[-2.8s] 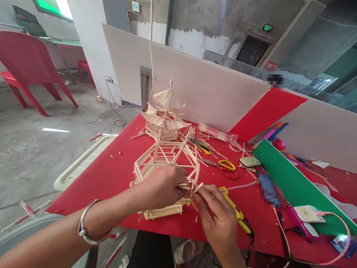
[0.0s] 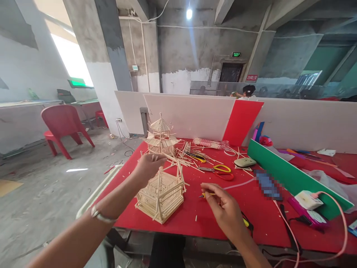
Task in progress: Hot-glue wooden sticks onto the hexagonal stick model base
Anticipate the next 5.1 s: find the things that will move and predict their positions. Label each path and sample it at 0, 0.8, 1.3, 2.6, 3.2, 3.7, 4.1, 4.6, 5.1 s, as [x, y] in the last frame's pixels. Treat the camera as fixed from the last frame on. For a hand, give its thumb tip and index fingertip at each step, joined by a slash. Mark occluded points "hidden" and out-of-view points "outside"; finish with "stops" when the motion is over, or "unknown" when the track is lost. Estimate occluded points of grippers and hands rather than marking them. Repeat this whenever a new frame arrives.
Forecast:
left hand: [168, 159]/[166, 161] [178, 156]/[175, 159] [178, 157]/[176, 161] stops
right hand: [206, 193]/[201, 187] [231, 200]/[229, 199] [221, 195]/[224, 196] [218, 195]/[220, 201] [218, 195]/[221, 201] [194, 183]/[196, 171] [190, 174]/[184, 163] [187, 175]/[180, 168] [187, 175]/[179, 169]

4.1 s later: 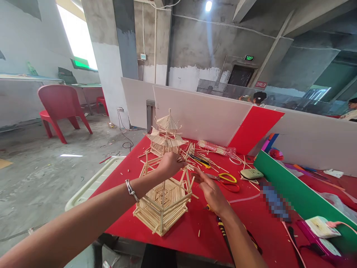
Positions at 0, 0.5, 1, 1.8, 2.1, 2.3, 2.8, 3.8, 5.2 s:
right hand: [199, 183]/[192, 168] [197, 185]/[187, 174] [197, 185]/[186, 174] [196, 185]/[187, 174] [197, 185]/[187, 174] [196, 185]/[186, 174] [196, 186]/[186, 174] [196, 186]/[187, 175] [230, 213]/[222, 198]

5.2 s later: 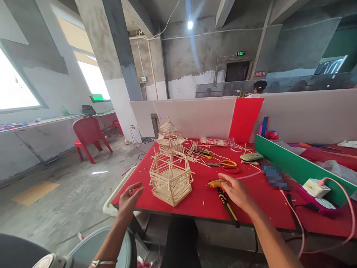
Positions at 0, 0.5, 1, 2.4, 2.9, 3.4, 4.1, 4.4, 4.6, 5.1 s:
bunch of short wooden sticks: hidden [133, 193] hidden [143, 193] [149, 210] [163, 222] [180, 215] [171, 184] [174, 167] [170, 157]
short wooden stick: hidden hidden hidden hidden hidden hidden [184, 212] [194, 177] [188, 167] [180, 158]
right hand: [221, 182]/[216, 174] [227, 187]/[221, 179] [223, 192]/[217, 184] [189, 198]/[189, 182] [187, 194]/[192, 178] [193, 200]/[195, 181] [185, 205]/[183, 211] [197, 172]/[195, 176] [189, 164]/[187, 167] [232, 189]/[230, 184]

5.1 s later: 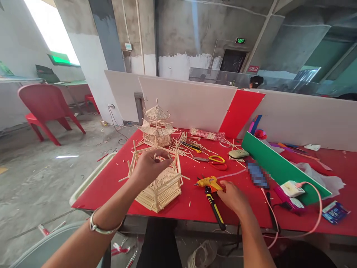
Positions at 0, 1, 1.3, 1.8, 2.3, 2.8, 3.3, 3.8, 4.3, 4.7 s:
yellow hot glue gun: [211, 184] [197, 153] [192, 154] [190, 153] [190, 153] [189, 153] [191, 153] [191, 153] [194, 153] [203, 160]
bunch of short wooden sticks: [156, 157] [162, 160] [161, 160] [161, 160] [161, 160] [162, 161] [163, 161] [164, 162] [166, 162] hidden
short wooden stick: [170, 159] [169, 156] [168, 158] [168, 158] [168, 159] [169, 159] [171, 159] [172, 160] [175, 162] [177, 161]
left hand: [174, 160]/[170, 162] [167, 159]/[171, 163] [165, 161]/[171, 160] [166, 162]/[169, 164] [165, 163]/[169, 165] [166, 163]/[170, 165] [169, 164]/[172, 165] [169, 164]/[173, 165] [171, 163]/[176, 166] [174, 162]/[177, 165]
right hand: [221, 190]/[218, 184] [196, 162]/[204, 150] [199, 158]/[199, 151] [200, 155]/[197, 151] [199, 154]/[196, 151] [199, 154]/[197, 153] [201, 153]/[199, 152] [202, 154]/[199, 152] [201, 157]/[202, 150] [204, 167]/[211, 157]

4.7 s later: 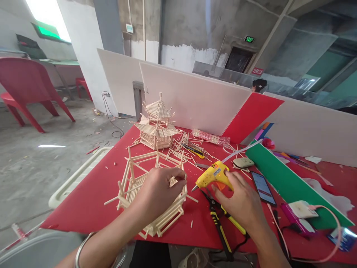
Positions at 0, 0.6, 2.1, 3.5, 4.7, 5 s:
yellow hot glue gun: [215, 176] [218, 205] [286, 247] stops
short wooden stick: [185, 179] [187, 174] stops
left hand: [181, 181]/[185, 184] [185, 182]/[185, 184] [183, 188]/[186, 191] [183, 190]/[186, 191] stops
right hand: [216, 185]/[223, 172] [221, 212]/[224, 207] [189, 186]/[180, 178] [189, 184]/[181, 176] [188, 184]/[181, 172] [188, 185]/[181, 171]

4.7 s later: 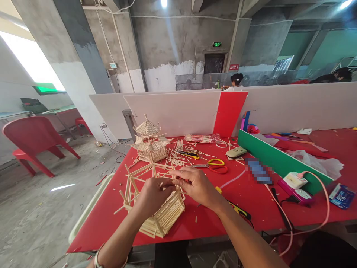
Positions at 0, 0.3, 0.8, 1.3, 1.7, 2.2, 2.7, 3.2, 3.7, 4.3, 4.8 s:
left hand: [173, 188]/[179, 186] [173, 188]/[179, 186] [173, 187]/[176, 193] [174, 188]/[179, 189] stops
right hand: [174, 181]/[166, 173] [173, 182]/[166, 172] [173, 184]/[167, 174] [179, 188]/[180, 184] [179, 190]/[179, 192] stops

